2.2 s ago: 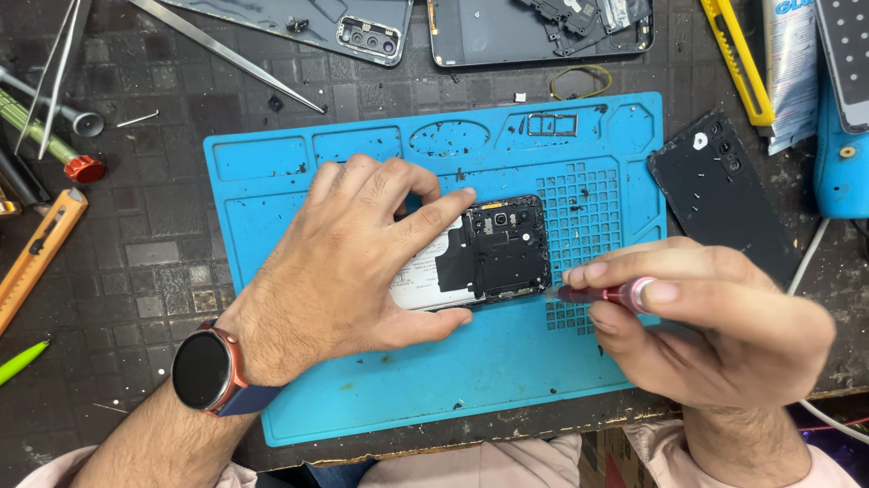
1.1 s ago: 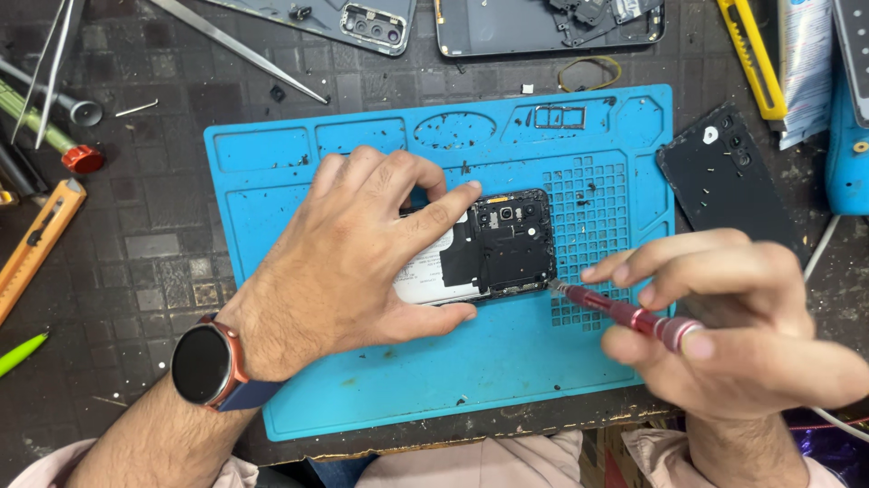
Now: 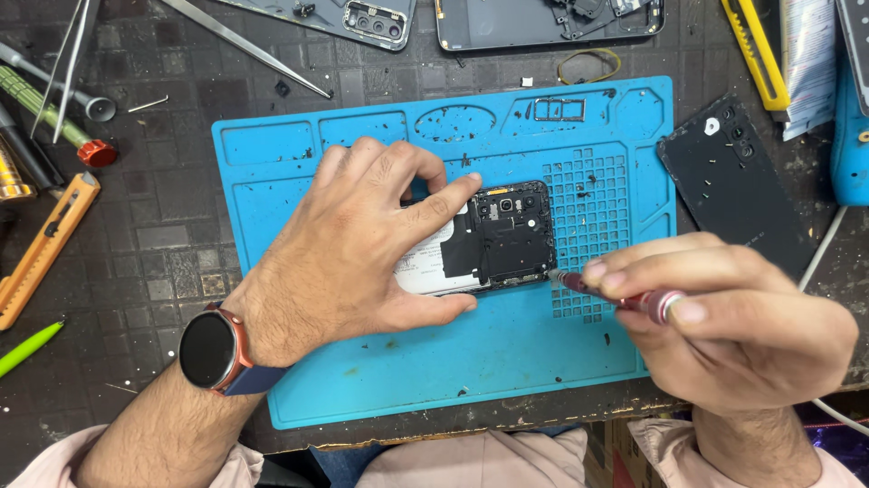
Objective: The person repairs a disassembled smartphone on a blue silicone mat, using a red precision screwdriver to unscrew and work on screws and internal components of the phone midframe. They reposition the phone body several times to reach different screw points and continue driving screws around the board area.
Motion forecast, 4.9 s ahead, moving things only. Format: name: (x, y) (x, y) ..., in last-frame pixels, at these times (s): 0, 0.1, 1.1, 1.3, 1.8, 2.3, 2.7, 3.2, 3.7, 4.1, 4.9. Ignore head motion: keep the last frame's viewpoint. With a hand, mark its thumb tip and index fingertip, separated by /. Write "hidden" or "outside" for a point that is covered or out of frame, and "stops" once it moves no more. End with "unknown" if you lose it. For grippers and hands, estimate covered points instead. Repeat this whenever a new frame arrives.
opened smartphone with white battery: (444, 247) (444, 246) (445, 246) (430, 232) (411, 252) (418, 267) (425, 240) (454, 247) (454, 247) (493, 253) (494, 255)
red precision screwdriver: (614, 294) (627, 299) (681, 282) (682, 272) (742, 268) (730, 268) (772, 255) (738, 228) (655, 200) (658, 208) (616, 207)
left hand: (457, 309)/(472, 182) (457, 309)/(473, 182) (459, 296)/(462, 181) (457, 281)/(414, 155) (414, 278)/(381, 208) (445, 307)/(378, 255) (454, 288)/(404, 236) (504, 383)/(472, 310) (551, 306)/(510, 185) (521, 312)/(521, 193) (518, 315)/(522, 194)
right hand: (618, 296)/(671, 291) (619, 298)/(666, 291) (612, 252)/(646, 229) (616, 236)/(652, 216) (688, 222)/(726, 213) (681, 217)/(718, 212) (704, 237)/(744, 222) (724, 220)/(769, 193) (639, 200)/(746, 177) (638, 206)/(739, 190) (589, 218)/(667, 197)

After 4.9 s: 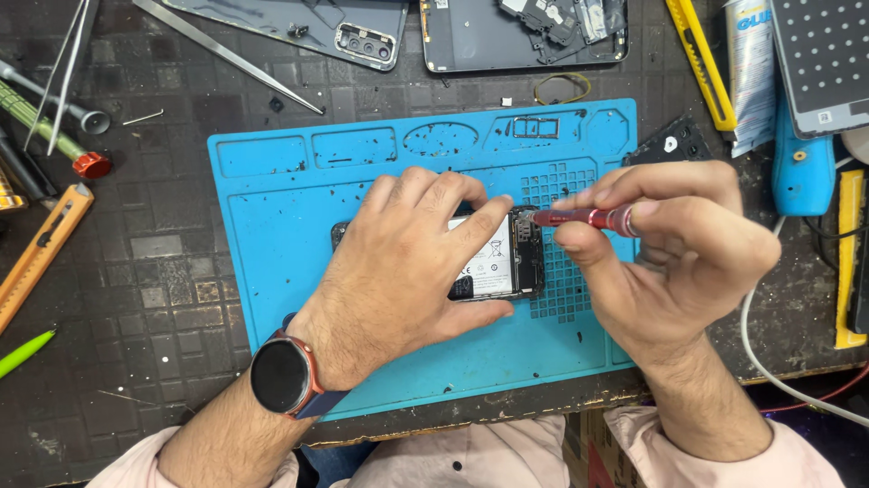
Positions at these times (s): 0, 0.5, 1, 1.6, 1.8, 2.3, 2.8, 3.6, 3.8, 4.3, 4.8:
red precision screwdriver: (587, 218) (568, 235) (575, 221) (567, 217) (566, 226) (573, 218) (570, 217) (574, 220) (593, 216) (610, 236) (609, 201)
left hand: (499, 316)/(502, 204) (496, 315)/(503, 204) (495, 318)/(497, 205) (492, 315)/(498, 207) (493, 316)/(498, 207) (492, 318)/(498, 207) (492, 318)/(498, 207) (493, 319)/(497, 207) (495, 320)/(497, 202) (494, 250)/(490, 236) (490, 251)/(481, 242)
right hand: (562, 227)/(630, 210) (546, 245)/(601, 230) (569, 228)/(616, 213) (573, 223)/(633, 201) (565, 229)/(616, 211) (570, 227)/(607, 212) (557, 244)/(609, 213) (566, 228)/(628, 206) (593, 214)/(667, 186) (620, 234)/(702, 203) (611, 200)/(680, 175)

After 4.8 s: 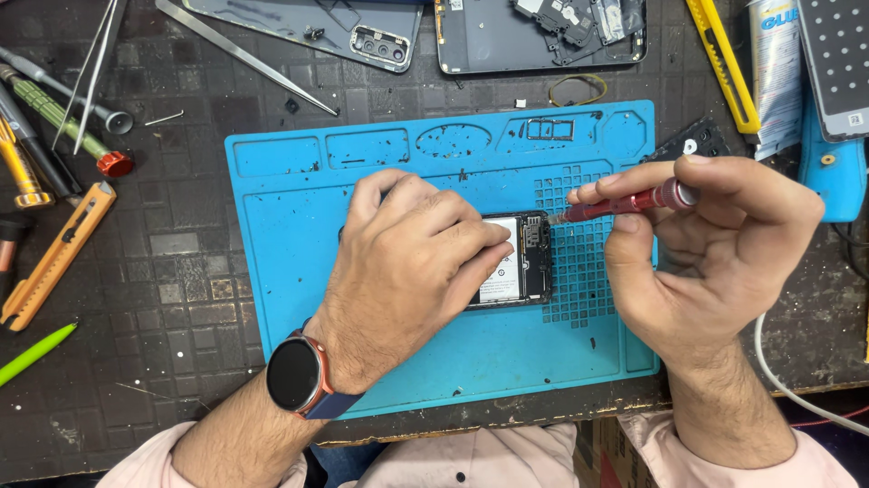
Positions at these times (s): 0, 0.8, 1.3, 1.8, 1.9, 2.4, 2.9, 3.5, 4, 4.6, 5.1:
red precision screwdriver: (625, 205) (614, 220) (609, 223) (606, 224) (613, 229) (619, 211) (614, 239) (614, 234) (613, 233) (605, 244) (605, 247)
right hand: (627, 204)/(700, 178) (603, 234)/(692, 215) (613, 229)/(676, 207) (591, 247)/(670, 222) (589, 235)/(676, 214) (623, 215)/(711, 199) (623, 239)/(707, 210) (621, 228)/(697, 202) (618, 226)/(695, 201) (587, 266)/(643, 242) (596, 250)/(668, 232)

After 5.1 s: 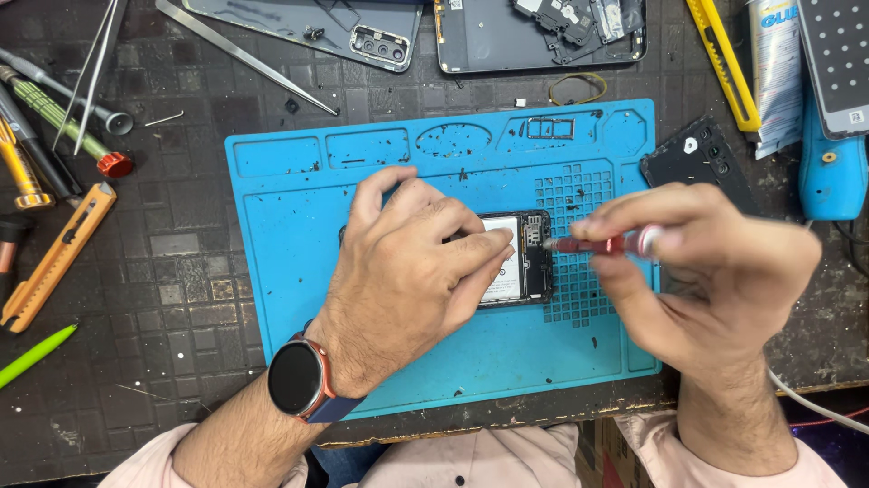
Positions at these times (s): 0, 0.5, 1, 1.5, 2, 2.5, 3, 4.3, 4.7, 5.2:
opened smartphone with white battery: (504, 275) (504, 276) (506, 280) (389, 249) (389, 249) (389, 249) (471, 263) (465, 262) (464, 262) (479, 268)
red precision screwdriver: (606, 245) (607, 248) (650, 233) (828, 178) (814, 192) (612, 239) (614, 229) (590, 257) (597, 244) (636, 254)
left hand: (499, 256)/(501, 248) (500, 256)/(498, 251) (504, 269)/(513, 257) (584, 249)/(579, 254) (661, 190)/(659, 191) (508, 308)/(525, 187) (489, 325)/(506, 208) (485, 323)/(500, 209) (487, 323)/(502, 209) (510, 283)/(511, 242)
right hand: (597, 249)/(669, 229) (587, 261)/(659, 231) (655, 221)/(730, 194) (849, 203)/(846, 200) (835, 202)/outside (612, 246)/(703, 211) (607, 237)/(698, 206) (585, 264)/(634, 242) (597, 246)/(662, 223) (654, 247)/(741, 220)

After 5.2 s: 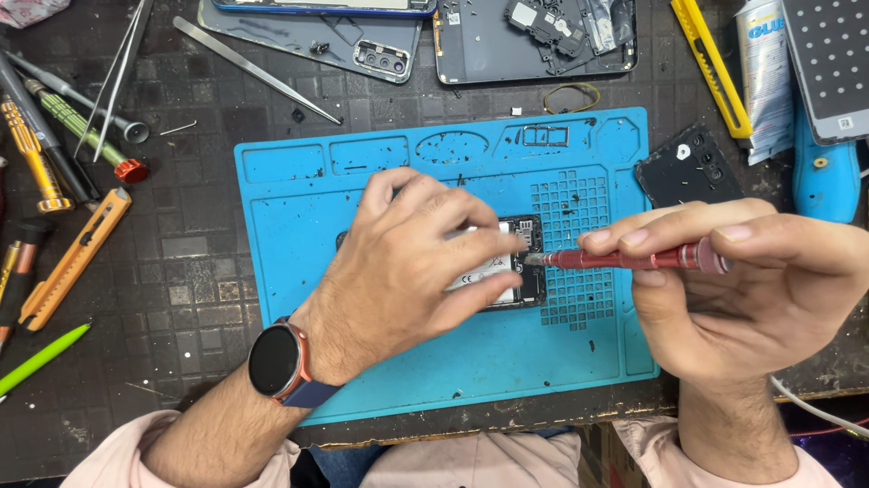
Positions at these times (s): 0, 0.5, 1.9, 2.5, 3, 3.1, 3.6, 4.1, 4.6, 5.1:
opened smartphone with white battery: (478, 272) (385, 253) (470, 270) (468, 268) (464, 264) stops
red precision screwdriver: (630, 258) (819, 198) (583, 296) (574, 320) (576, 325) (580, 320) (571, 319) (584, 293) (560, 317) (578, 299)
left hand: (508, 287)/(509, 247) (615, 251)/(607, 234) (496, 324)/(509, 211) (494, 320)/(508, 212) (493, 317)/(507, 206) (490, 313)/(504, 204) stops
right hand: (648, 251)/(731, 223) (837, 211)/(861, 211) (580, 295)/(635, 267) (560, 328)/(608, 320) (570, 333)/(601, 328) (583, 321)/(609, 337) (556, 333)/(592, 328) (584, 306)/(612, 293) (555, 330)/(587, 325) (572, 315)/(598, 306)

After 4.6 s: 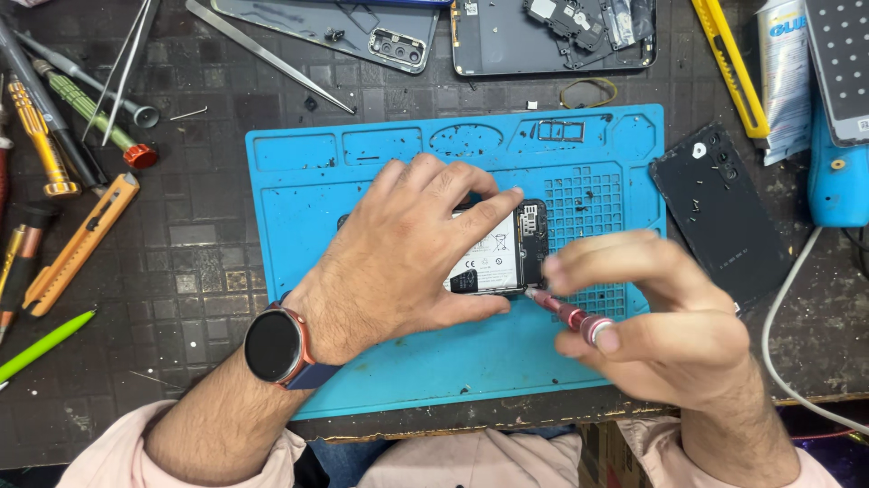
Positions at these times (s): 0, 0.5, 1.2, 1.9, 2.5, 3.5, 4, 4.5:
opened smartphone with white battery: (471, 255) (473, 255) (494, 270) (398, 240) stops
red precision screwdriver: (570, 314) (590, 297) (633, 287) (703, 249) (774, 219) (608, 325) (603, 328) (543, 339)
left hand: (495, 311)/(512, 196) (493, 313)/(512, 199) (503, 310)/(515, 251) (516, 292)/(500, 295) (534, 266)/(526, 271) (662, 120)/(650, 94) (637, 114)/(634, 77) (629, 126)/(624, 74)
right hand: (564, 328)/(599, 323) (583, 313)/(611, 303) (637, 280)/(711, 250) (729, 239)/(747, 227) (849, 274)/(819, 219) (620, 337)/(574, 228) (586, 332)/(562, 235) (551, 343)/(506, 286)

